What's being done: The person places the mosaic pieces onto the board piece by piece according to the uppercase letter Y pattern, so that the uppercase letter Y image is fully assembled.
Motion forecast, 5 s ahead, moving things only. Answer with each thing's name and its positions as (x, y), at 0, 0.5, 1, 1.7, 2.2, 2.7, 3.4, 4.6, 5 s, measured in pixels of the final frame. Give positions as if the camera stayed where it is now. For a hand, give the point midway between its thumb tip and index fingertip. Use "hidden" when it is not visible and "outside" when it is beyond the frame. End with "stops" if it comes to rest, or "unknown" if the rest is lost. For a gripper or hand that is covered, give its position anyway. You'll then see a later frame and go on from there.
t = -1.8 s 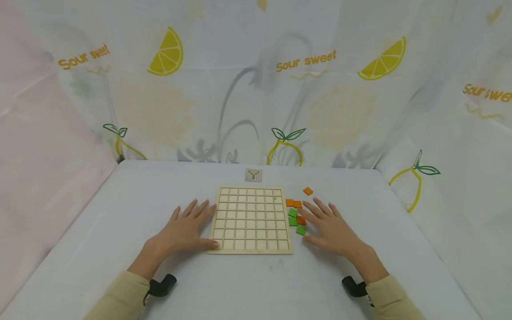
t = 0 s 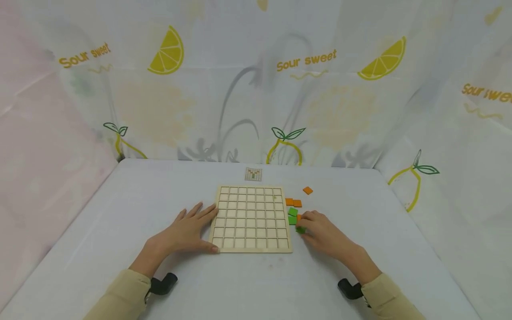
green square mosaic tile: (301, 229) (302, 229) (304, 229) (296, 226) (285, 226) (277, 226) (267, 226) (253, 231) (251, 232)
right hand: (294, 234) (296, 233) (299, 233) (292, 229) (282, 229) (273, 230) (263, 230) (249, 235) (246, 236)

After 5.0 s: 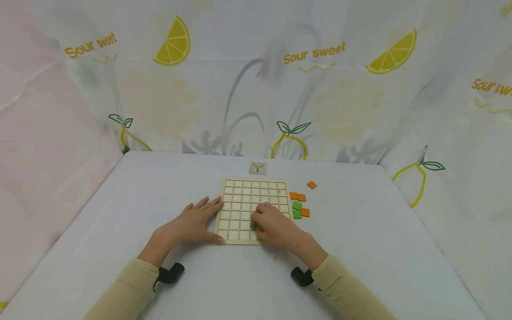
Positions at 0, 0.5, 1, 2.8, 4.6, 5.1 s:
right hand: (251, 229) (252, 230) (253, 230) (288, 217) (295, 219) (294, 218)

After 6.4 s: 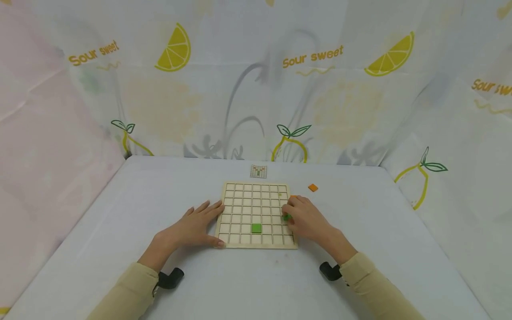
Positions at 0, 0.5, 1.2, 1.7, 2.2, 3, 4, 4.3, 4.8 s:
green square mosaic tile: (287, 217) (278, 215) (274, 216) (268, 218) (264, 219) (259, 219) stops
right hand: (285, 219) (275, 218) (270, 219) (264, 221) (258, 222) (252, 223) (256, 221) (262, 220) (271, 213)

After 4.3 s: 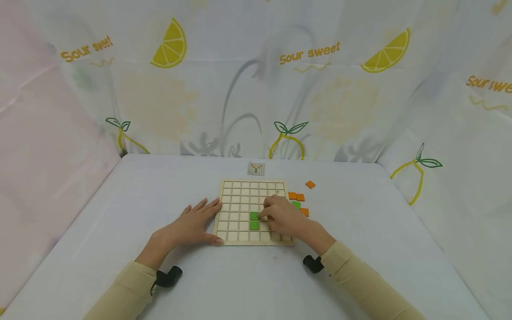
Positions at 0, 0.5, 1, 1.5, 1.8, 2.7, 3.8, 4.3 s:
green square mosaic tile: (297, 204) (297, 204) (297, 204) (297, 204) (297, 204) (295, 207) (286, 206) (279, 207)
right hand: (259, 218) (269, 210) (280, 208) (288, 208) (291, 209) (294, 209) (282, 210) (275, 210)

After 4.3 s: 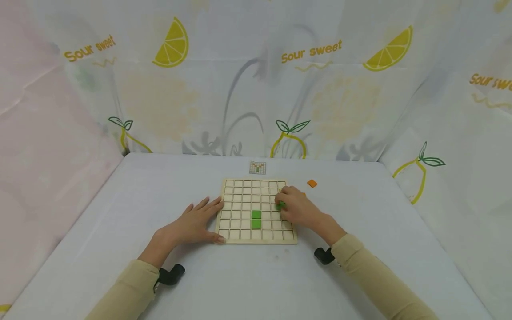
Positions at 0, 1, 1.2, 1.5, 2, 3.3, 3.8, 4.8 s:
green square mosaic tile: (281, 205) (268, 206) (266, 206) (264, 206) (260, 206) stops
right hand: (276, 209) (263, 209) (261, 209) (259, 210) (254, 210) (255, 207) (257, 207) (267, 210)

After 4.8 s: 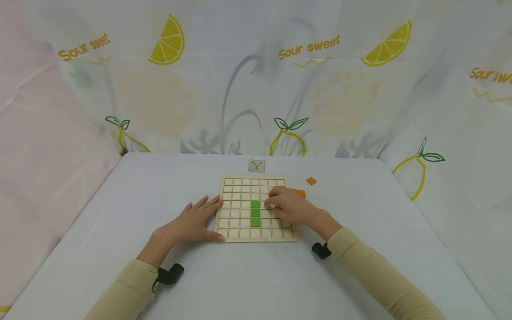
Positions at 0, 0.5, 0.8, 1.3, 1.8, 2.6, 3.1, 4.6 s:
right hand: (266, 208) (274, 207) (280, 206) (289, 203) (295, 204) (302, 212) stops

